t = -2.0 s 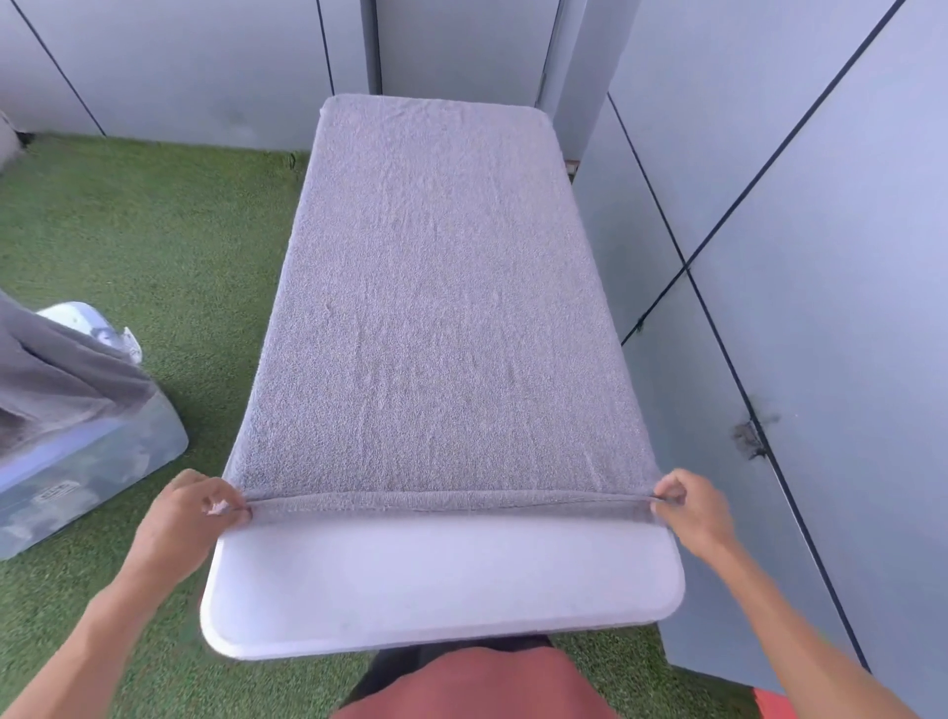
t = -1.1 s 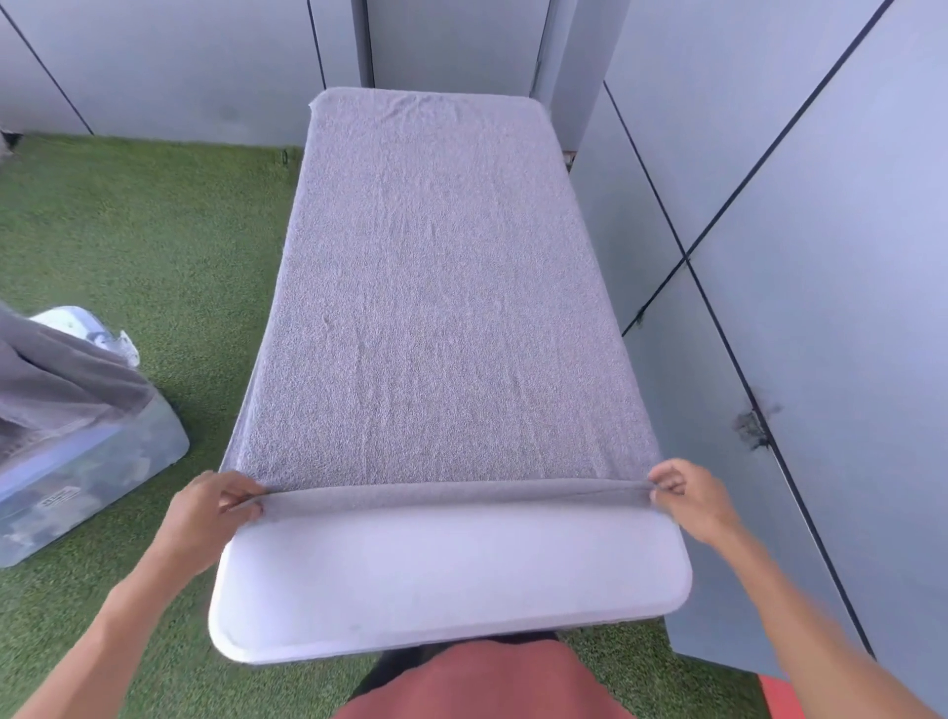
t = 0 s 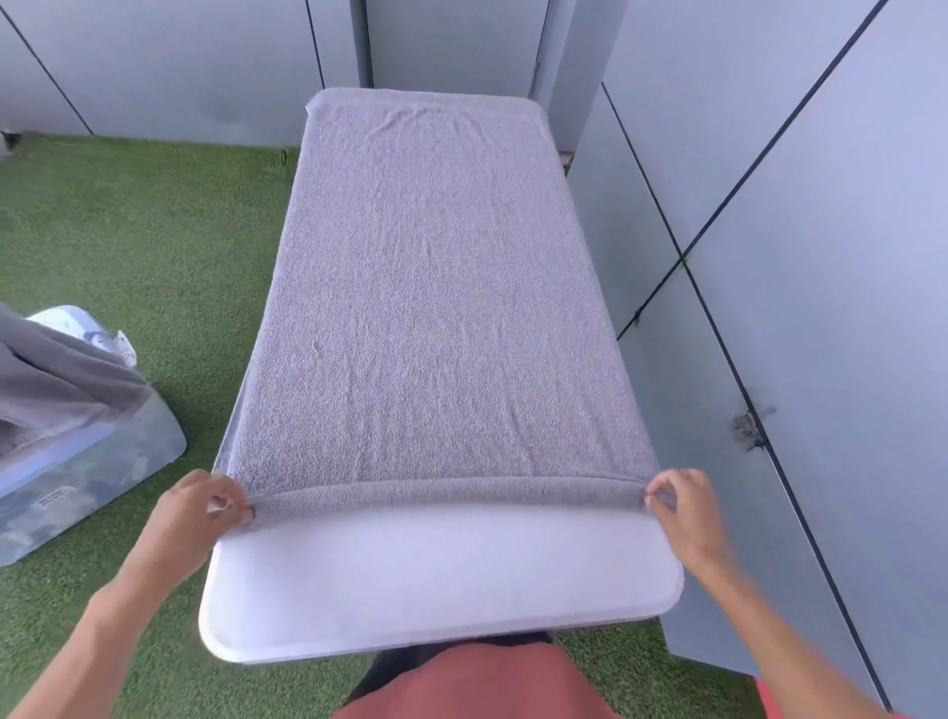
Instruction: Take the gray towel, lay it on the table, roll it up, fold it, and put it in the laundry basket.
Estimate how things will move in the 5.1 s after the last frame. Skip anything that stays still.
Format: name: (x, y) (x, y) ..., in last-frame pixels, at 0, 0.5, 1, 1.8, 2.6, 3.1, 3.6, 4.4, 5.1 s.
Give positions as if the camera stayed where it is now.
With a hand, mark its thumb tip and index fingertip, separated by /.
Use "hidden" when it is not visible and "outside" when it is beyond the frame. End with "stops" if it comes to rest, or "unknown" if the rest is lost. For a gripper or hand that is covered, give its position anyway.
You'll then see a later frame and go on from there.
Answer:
gray towel: (434, 276) (435, 279) (432, 279) (433, 281) (431, 280) (433, 286) (431, 289) (431, 288) (427, 300)
left hand: (245, 517)/(241, 510) (239, 525)/(253, 501) (247, 510)/(245, 501) (243, 509)/(263, 484) (240, 503)/(262, 487) (237, 511)/(254, 497) (236, 513)/(256, 499) (252, 523)/(268, 482) (236, 517)/(250, 499)
right hand: (650, 507)/(647, 498) (651, 516)/(644, 493) (649, 498)/(646, 486) (661, 509)/(642, 503) (653, 502)/(643, 500) (652, 517)/(630, 503) (648, 492)/(623, 475) (630, 493)/(626, 462) (622, 482)/(621, 482)

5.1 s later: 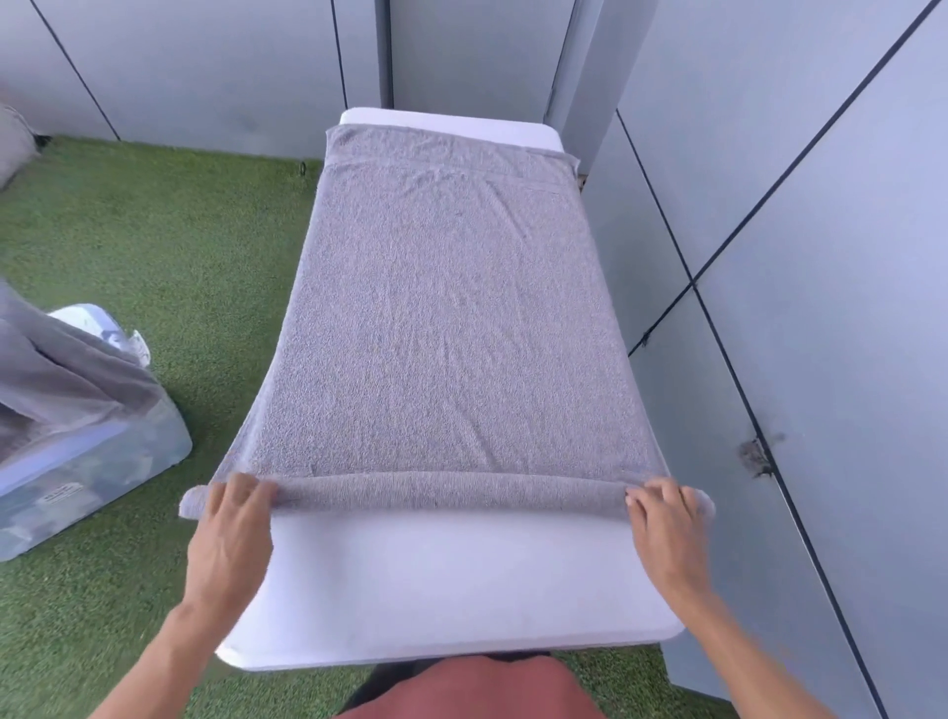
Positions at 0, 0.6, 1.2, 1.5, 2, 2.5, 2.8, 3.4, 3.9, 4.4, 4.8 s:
gray towel: (447, 314) (450, 324) (452, 320) (452, 321) (452, 327) (450, 325) (449, 336) (449, 329) (449, 336) (448, 335) (449, 351)
left hand: (250, 520)/(264, 503) (245, 509)/(270, 509) (267, 535)/(278, 483) (257, 498)/(282, 483) (280, 485)/(279, 480) (263, 496)/(284, 481) (261, 486)/(273, 461) (268, 490)/(283, 465) (280, 469)/(281, 461) (281, 482)/(293, 450) (280, 467)/(287, 453)
right hand: (633, 503)/(631, 502) (641, 526)/(628, 518) (619, 537)/(630, 492) (637, 512)/(628, 488) (634, 512)/(629, 488) (633, 504)/(625, 484) (630, 497)/(624, 469) stops

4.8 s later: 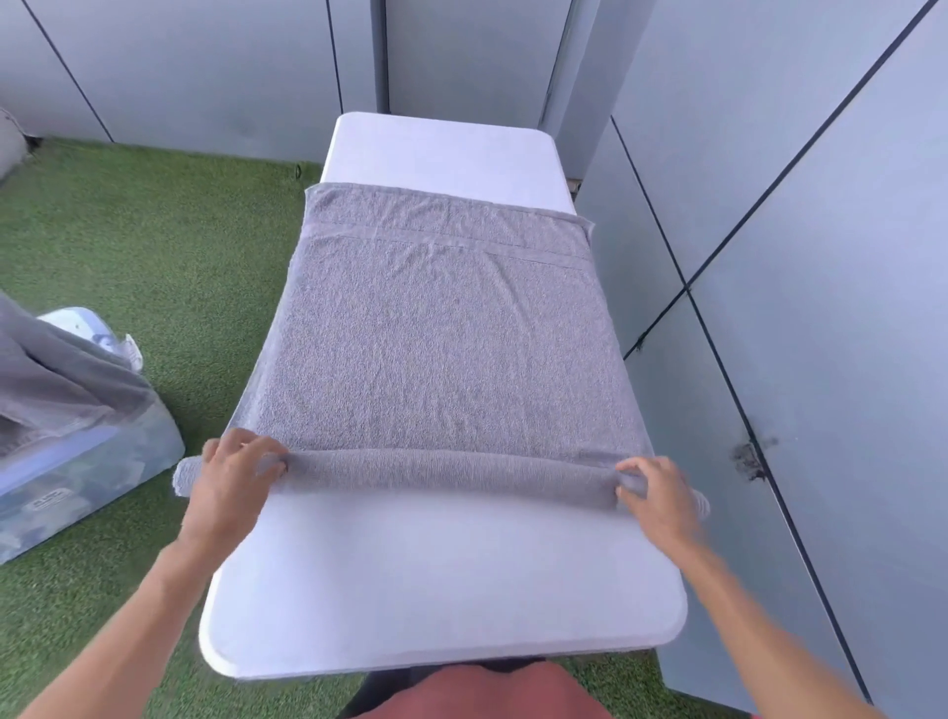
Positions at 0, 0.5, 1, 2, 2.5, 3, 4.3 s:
gray towel: (444, 356) (445, 357) (445, 366) (441, 377) (441, 389) (442, 393) (441, 404)
left hand: (273, 473)/(281, 459) (283, 489)/(290, 462) (282, 467)/(285, 464) (292, 481)/(296, 457) (273, 511)/(294, 477) (299, 503)/(292, 461) (288, 502)/(297, 461)
right hand: (623, 496)/(616, 474) (617, 508)/(610, 476) (624, 484)/(616, 473) (617, 494)/(619, 467) (617, 511)/(612, 490) (609, 501)/(618, 472) (597, 502)/(598, 466)

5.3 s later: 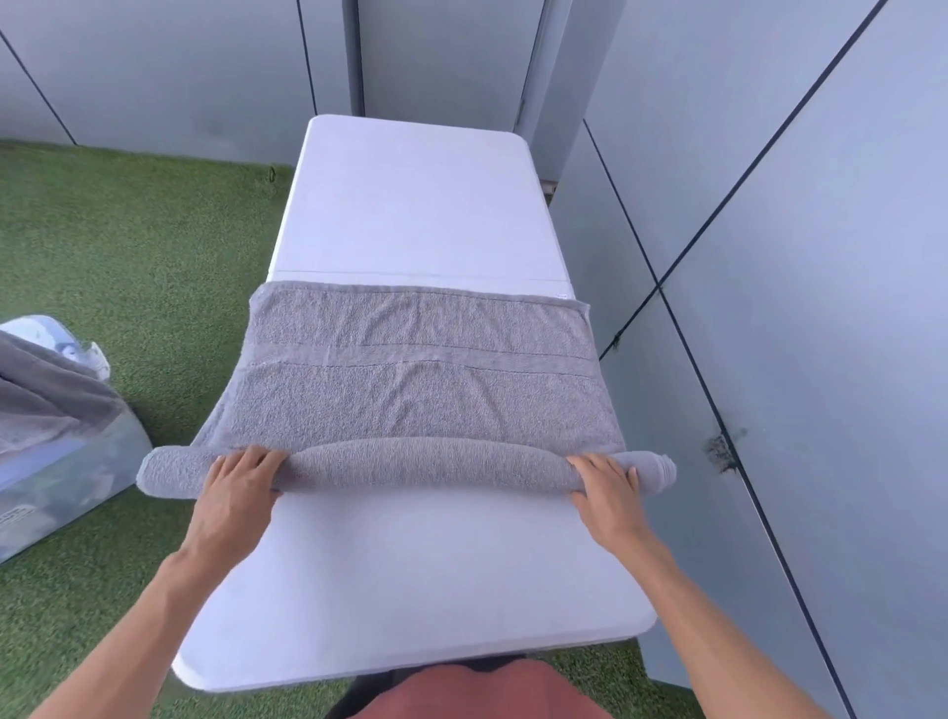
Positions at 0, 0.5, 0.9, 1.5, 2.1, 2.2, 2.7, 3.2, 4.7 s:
gray towel: (415, 415) (413, 424) (415, 432) (416, 447) (415, 474) (417, 465) (414, 496) (415, 467) (428, 408)
left hand: (267, 508)/(276, 467) (274, 467)/(275, 456) (267, 511)/(283, 465) (294, 514)/(284, 463) (277, 495)/(281, 464) (286, 476)/(284, 451) (272, 549)/(279, 499) (295, 519)/(288, 461) (332, 459)/(314, 476)
right hand: (577, 492)/(569, 462) (574, 475)/(572, 448) (563, 486)/(563, 455) (550, 507)/(553, 456) (560, 517)/(551, 477) (559, 482)/(551, 454) (562, 531)/(550, 489) (543, 507)/(550, 455) (535, 457)/(543, 454)

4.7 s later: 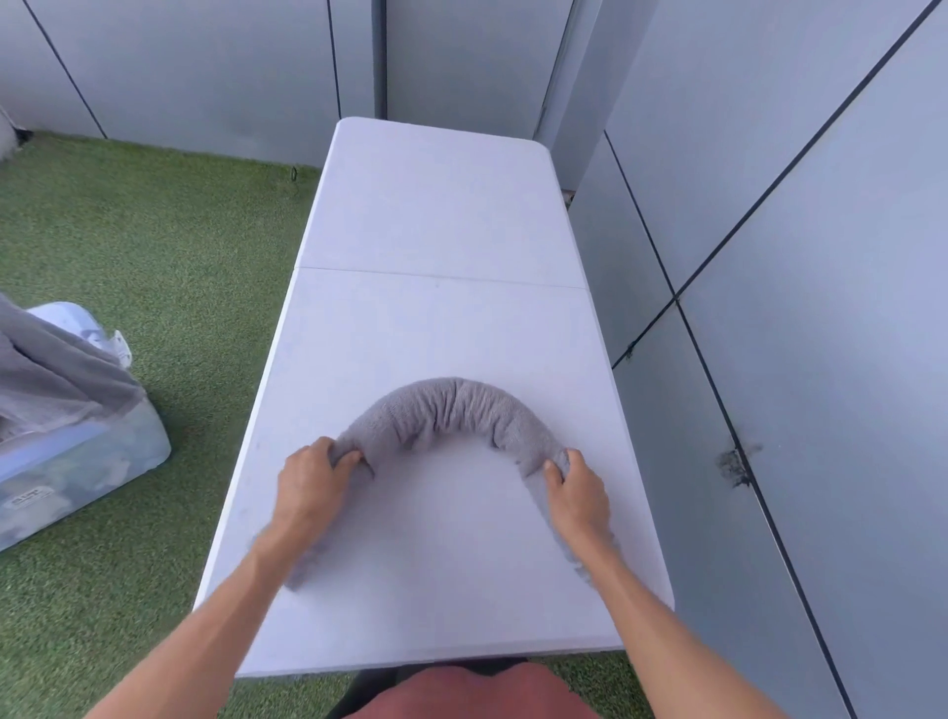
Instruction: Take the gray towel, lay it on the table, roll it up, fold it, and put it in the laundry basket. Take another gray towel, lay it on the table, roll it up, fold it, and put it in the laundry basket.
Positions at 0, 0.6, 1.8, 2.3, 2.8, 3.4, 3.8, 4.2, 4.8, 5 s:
gray towel: (449, 408) (495, 497) (282, 508) outside outside outside outside outside stops
left hand: (353, 454)/(335, 469) (477, 488)/(448, 514) (242, 522)/(227, 523) outside outside outside outside outside outside outside
right hand: (552, 461)/(560, 458) (513, 496)/(528, 461) (293, 548)/(340, 458) outside outside outside outside outside outside outside

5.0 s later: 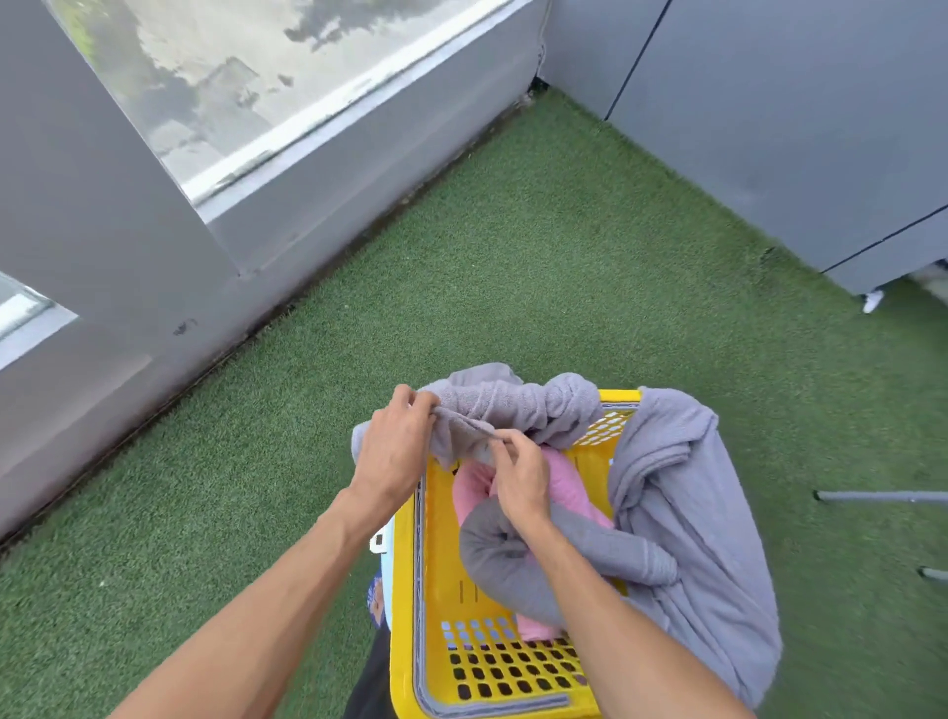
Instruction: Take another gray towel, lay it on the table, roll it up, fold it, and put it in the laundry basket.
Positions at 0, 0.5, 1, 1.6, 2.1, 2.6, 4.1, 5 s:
gray towel: (496, 408) (704, 300) outside outside outside outside outside outside
left hand: (429, 413)/(432, 408) (853, 112)/(893, 93) outside outside outside outside outside outside
right hand: (494, 441)/(486, 443) outside outside outside outside outside outside outside

